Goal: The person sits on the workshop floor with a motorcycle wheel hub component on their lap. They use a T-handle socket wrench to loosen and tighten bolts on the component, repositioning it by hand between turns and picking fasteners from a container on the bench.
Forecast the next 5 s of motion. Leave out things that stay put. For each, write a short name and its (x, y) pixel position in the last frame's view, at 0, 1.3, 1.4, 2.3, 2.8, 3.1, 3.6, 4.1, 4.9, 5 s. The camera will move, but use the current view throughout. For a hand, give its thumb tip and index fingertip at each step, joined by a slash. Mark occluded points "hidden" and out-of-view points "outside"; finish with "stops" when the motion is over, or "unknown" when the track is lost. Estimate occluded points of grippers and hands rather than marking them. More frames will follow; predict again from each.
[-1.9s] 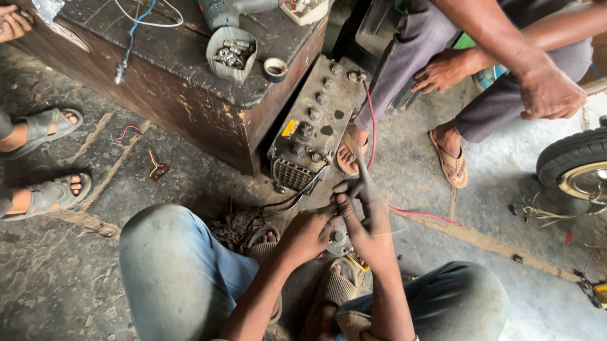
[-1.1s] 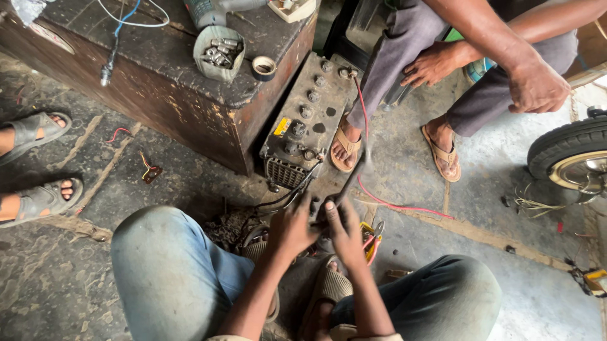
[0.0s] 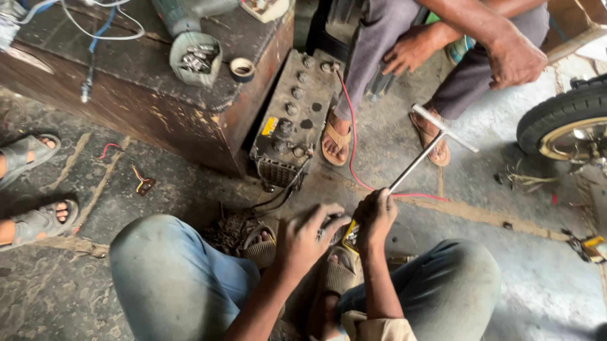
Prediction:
metal T-handle socket wrench: (415, 163) (451, 171) (451, 169) (425, 192) (397, 207) (398, 218) (395, 236) (380, 232) (381, 226) (389, 227)
left hand: (347, 216)/(338, 207) (352, 237)/(350, 227) (349, 241)/(346, 231) (344, 248)/(334, 236) (339, 247)/(335, 229) (342, 247)/(338, 231) (348, 247)/(339, 226) (348, 246)/(323, 202) stops
right hand: (389, 182)/(375, 198) (414, 204)/(399, 218) (414, 205)/(398, 219) (380, 221)/(364, 216) (357, 226)/(351, 213) (364, 231)/(351, 217) (371, 240)/(371, 229) (356, 236)/(367, 228) (363, 236)/(365, 228) (363, 229)/(363, 224)

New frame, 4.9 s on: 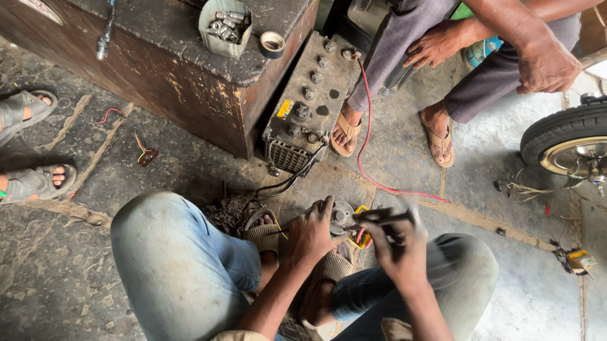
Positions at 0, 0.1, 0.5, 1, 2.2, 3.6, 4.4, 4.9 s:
metal T-handle socket wrench: (389, 220) (397, 221) (402, 222) (400, 220) (395, 221) stops
long thin metal bolt: hidden hidden hidden (318, 193) (333, 180) (328, 191) hidden hidden
left hand: (349, 240)/(331, 191) (349, 240)/(330, 192) (344, 237)/(324, 196) (310, 160)/(337, 167) (331, 182)/(346, 169) (335, 199)/(326, 190) (336, 205)/(339, 194) (342, 204)/(344, 190)

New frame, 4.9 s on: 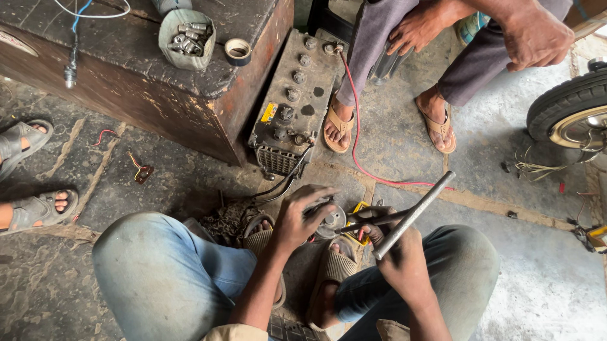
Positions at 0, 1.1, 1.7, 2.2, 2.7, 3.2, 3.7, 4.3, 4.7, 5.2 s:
metal T-handle socket wrench: (387, 219) (387, 224) (383, 227) (373, 235) (374, 229) (381, 232) (387, 222) (378, 243) (378, 234) (370, 225)
left hand: (334, 205)/(336, 191) (330, 202)/(328, 195) (332, 202)/(326, 196) (327, 205)/(328, 195) (332, 205)/(325, 196) (332, 208)/(328, 196) (361, 239)/(350, 224) (352, 231)/(356, 224) (344, 242)/(325, 188) (349, 233)/(328, 184)
right hand: (365, 230)/(369, 223) (364, 235)/(366, 223) (375, 247)/(371, 230) (357, 239)/(351, 226) (359, 231)/(358, 217) (358, 227)/(363, 217) (358, 235)/(366, 210) (377, 243)/(358, 201) (380, 238)/(367, 210) (370, 239)/(362, 227)

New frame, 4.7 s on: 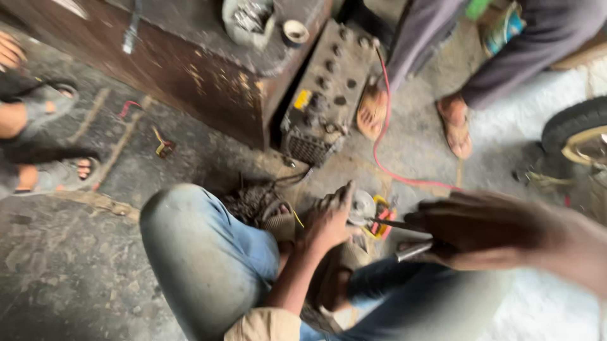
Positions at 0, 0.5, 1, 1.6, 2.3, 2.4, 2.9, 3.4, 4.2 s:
metal T-handle socket wrench: (403, 225) (400, 215) (393, 204) (392, 213) (397, 206) (406, 206) (398, 209) (398, 211) (409, 202)
left hand: (363, 232)/(350, 178) (368, 224)/(352, 175) (372, 221)/(350, 173) (372, 221)/(350, 173) (375, 220)/(350, 176) (373, 221)/(350, 177) (380, 218)/(355, 175) (379, 220)/(352, 176) (383, 218)/(353, 175)
right hand: (406, 228)/(392, 202) (401, 228)/(390, 217) (390, 171)/(375, 156) (390, 226)/(393, 202) (400, 170)/(383, 164) (395, 179)/(403, 149) (380, 195)/(385, 156) (426, 214)/(434, 205) (441, 151)/(452, 121)

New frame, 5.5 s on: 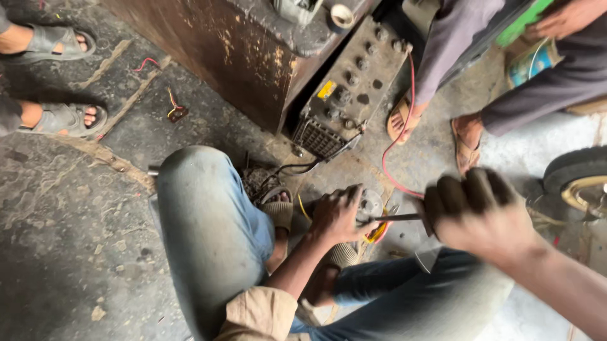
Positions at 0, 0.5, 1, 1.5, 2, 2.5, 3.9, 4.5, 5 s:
metal T-handle socket wrench: (410, 217) (405, 218) (414, 220) (413, 190) (419, 174) (408, 185) (401, 189) (403, 181) (405, 186)
left hand: (378, 223)/(361, 181) (377, 226)/(358, 185) (379, 225)/(376, 212) (371, 196)/(365, 185) (370, 198)/(361, 186) (364, 200)/(359, 192) (364, 198)/(356, 187) (365, 198)/(359, 188) (360, 200)/(361, 187)
right hand: (425, 206)/(440, 205) (436, 183)/(448, 214) (465, 207)/(432, 202) (498, 172)/(448, 180) (455, 146)/(434, 137) (418, 143)/(414, 133) (393, 183)/(383, 179) (424, 136)/(412, 125) (493, 142)/(459, 141)

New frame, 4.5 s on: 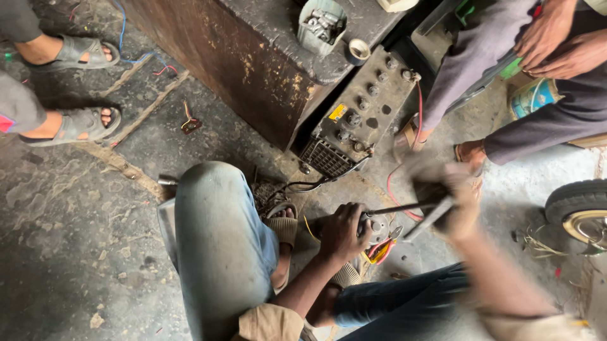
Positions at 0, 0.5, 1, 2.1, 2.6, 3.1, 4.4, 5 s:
left hand: (369, 219)/(364, 209) (365, 221)/(366, 208) (364, 220)/(367, 206) (367, 223)/(366, 207) (372, 226)/(365, 208) (374, 226)/(365, 210) (389, 243)/(364, 215) (387, 246)/(364, 217)
right hand: (433, 165)/(420, 153) (499, 174)/(465, 170) (441, 176)/(418, 175) (435, 164)/(425, 157) (456, 167)/(421, 170) (415, 226)/(420, 186) (447, 172)/(438, 168) (430, 175)/(422, 176)

